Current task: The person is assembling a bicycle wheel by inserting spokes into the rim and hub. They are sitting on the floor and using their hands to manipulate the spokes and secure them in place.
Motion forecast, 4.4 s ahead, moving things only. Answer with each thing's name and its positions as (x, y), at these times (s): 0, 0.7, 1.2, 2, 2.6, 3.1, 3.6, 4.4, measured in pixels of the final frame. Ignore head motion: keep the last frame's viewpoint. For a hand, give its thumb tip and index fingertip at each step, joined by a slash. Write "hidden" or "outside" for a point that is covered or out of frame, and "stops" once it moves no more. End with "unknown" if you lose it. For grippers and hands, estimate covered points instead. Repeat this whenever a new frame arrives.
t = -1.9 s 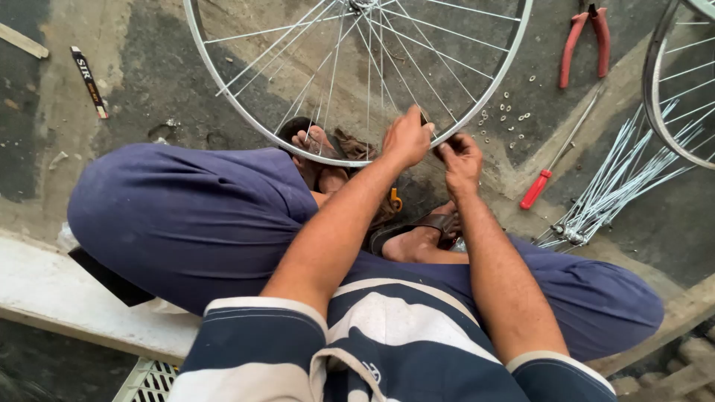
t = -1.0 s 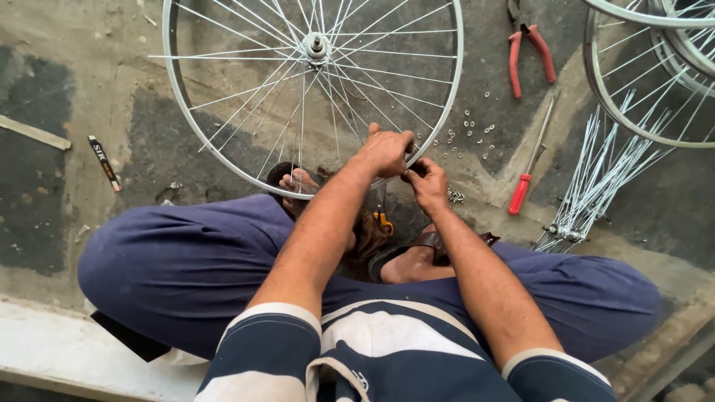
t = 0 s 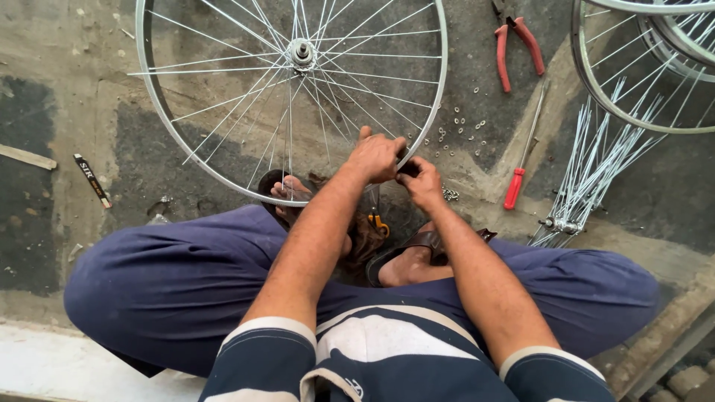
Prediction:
silver spoked bicycle wheel: (301, 54) (303, 46) (307, 56) (305, 67) (298, 96) (325, 110) (341, 79) (341, 79)
left hand: (393, 166)/(398, 151) (386, 155)/(401, 146) (388, 152)/(400, 143) (385, 153)/(394, 144) (386, 150)/(396, 150) (417, 155)/(412, 142) (432, 166)/(433, 159) (445, 158)/(450, 156)
right hand: (398, 174)/(398, 167) (467, 113)/(467, 107) (470, 112)/(467, 105) (465, 121)/(470, 114) (448, 177)/(464, 176) (436, 170)/(441, 167) (443, 157)/(443, 158) (458, 170)/(460, 159)

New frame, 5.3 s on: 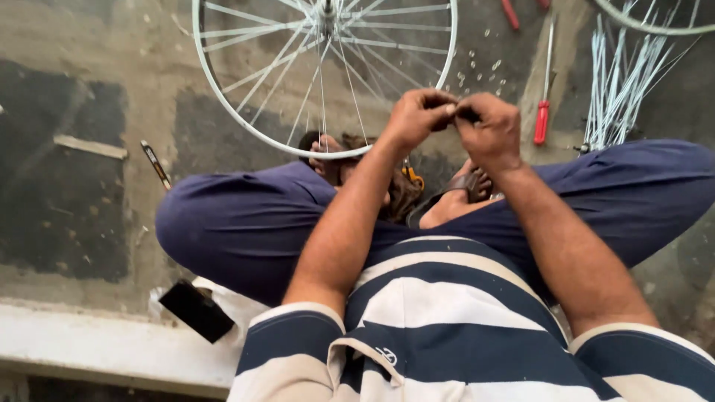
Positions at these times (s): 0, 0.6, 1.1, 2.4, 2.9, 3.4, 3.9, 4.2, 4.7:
silver spoked bicycle wheel: (325, 19) (325, 19) (325, 19) (325, 19) (303, 59) (304, 61) (282, 28) (277, 26) (275, 22)
small metal spoke nipple: (456, 111) (449, 102) hidden (428, 113) (443, 106) hidden hidden hidden hidden
left hand: (452, 108)/(457, 104) (443, 102)/(449, 101) (436, 113)/(442, 112) (405, 104)/(400, 94) (376, 122)/(366, 116) (398, 115)/(384, 109) (414, 103)/(402, 101) stops
right hand: (458, 114)/(460, 107) (453, 104)/(452, 94) (435, 109)/(440, 103) (434, 116)/(432, 107) (447, 105)/(447, 98) (436, 118)/(437, 112) (427, 125)/(437, 119) (424, 128)/(435, 123) (428, 124)/(438, 120)

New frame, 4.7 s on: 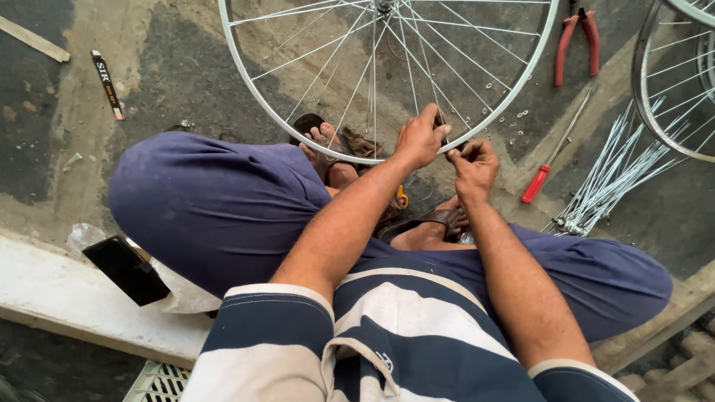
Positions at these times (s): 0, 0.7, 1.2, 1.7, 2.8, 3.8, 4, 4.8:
silver spoked bicycle wheel: (384, 8) (377, 6) outside (385, 5) outside outside outside outside
left hand: (450, 126)/(437, 122) (444, 134)/(434, 117) (451, 137)/(444, 111) (449, 136)/(438, 106) (445, 130)/(429, 105) (451, 133)/(439, 110) (446, 112)/(436, 107) (360, 42)/(358, 42)
right hand: (451, 152)/(463, 153) (447, 148)/(446, 140) (451, 148)/(451, 138) (449, 149)/(448, 141) (444, 149)/(448, 139) (452, 151)/(457, 141) (454, 149)/(455, 142) (454, 134)/(462, 135)

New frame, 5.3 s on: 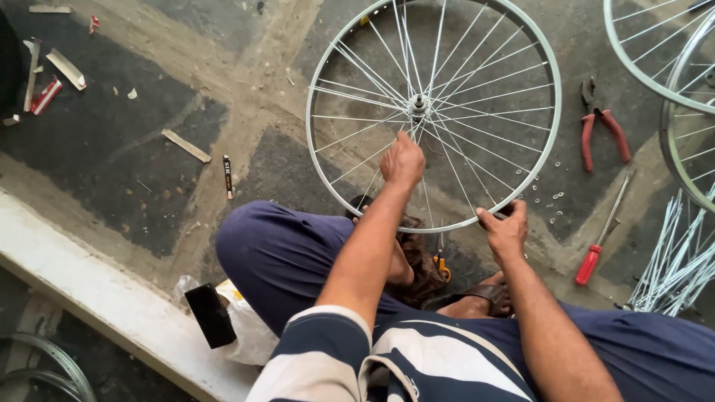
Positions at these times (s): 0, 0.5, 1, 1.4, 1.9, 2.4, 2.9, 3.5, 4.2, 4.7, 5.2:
silver spoked bicycle wheel: (419, 108) (422, 115) (415, 107) (408, 102) (403, 101) (408, 101) (403, 120) (408, 105) stops
left hand: (413, 145)/(406, 144) (421, 185)/(418, 178) (461, 203)/(451, 199) (468, 193)/(460, 191) (470, 192)/(462, 191) (474, 193)/(467, 190) (471, 196)/(465, 192) (478, 205)/(481, 198) (474, 202)/(476, 197) (474, 203)/(478, 198) (473, 197)/(471, 194)
right hand: (478, 212)/(502, 205) (483, 208)/(506, 198) (486, 202)/(502, 191) (534, 195)/(538, 189) (519, 187)/(528, 183) (524, 242)/(520, 237) (513, 250)/(522, 251) (500, 200)/(497, 200) (488, 202)/(490, 200) (482, 202)/(483, 196) (487, 212)/(488, 206)

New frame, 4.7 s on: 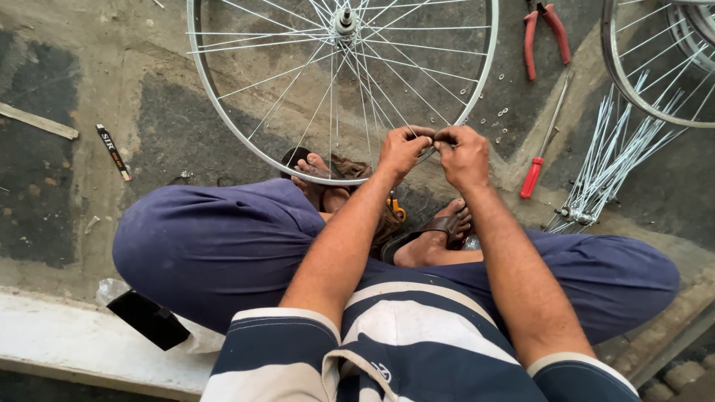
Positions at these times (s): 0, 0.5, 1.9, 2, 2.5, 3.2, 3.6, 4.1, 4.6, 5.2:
right hand: (438, 141)/(439, 135) (444, 151)/(445, 143) (435, 154)/(434, 147) (434, 153)/(433, 145) (429, 154)/(430, 147) (427, 154)/(429, 146) (430, 154)/(432, 146) (430, 153)/(433, 146) (432, 152)/(433, 144) (435, 149)/(436, 140)

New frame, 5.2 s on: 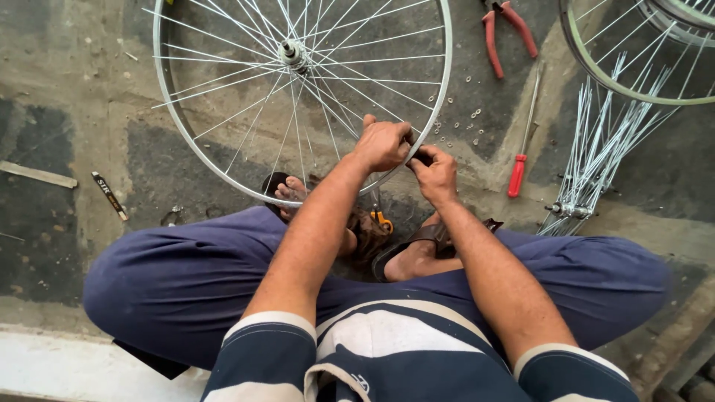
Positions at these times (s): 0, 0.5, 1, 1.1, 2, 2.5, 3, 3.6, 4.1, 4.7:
silver spoked bicycle wheel: (294, 55) (294, 57) (302, 56) (306, 56) (293, 73) (287, 69) (300, 64) stops
small metal spoke nipple: hidden hidden hidden hidden hidden hidden (414, 172) (395, 173) hidden hidden
left hand: (404, 147)/(407, 142) (405, 146)/(411, 137) (413, 136)/(419, 127) (412, 141)/(416, 130) (397, 152)/(394, 140) (380, 146)/(378, 135) (378, 145)/(361, 142) (380, 159)/(372, 156) (389, 151)/(380, 145) (390, 150)/(382, 146)
right hand: (410, 159)/(410, 150) (412, 159)/(414, 150) (477, 129)/(483, 125) (482, 124)/(487, 120) (453, 158)/(447, 149) (428, 195)/(431, 192) (422, 168)/(422, 163) (399, 175)/(398, 167) (401, 171)/(413, 170) (401, 169)/(413, 170)

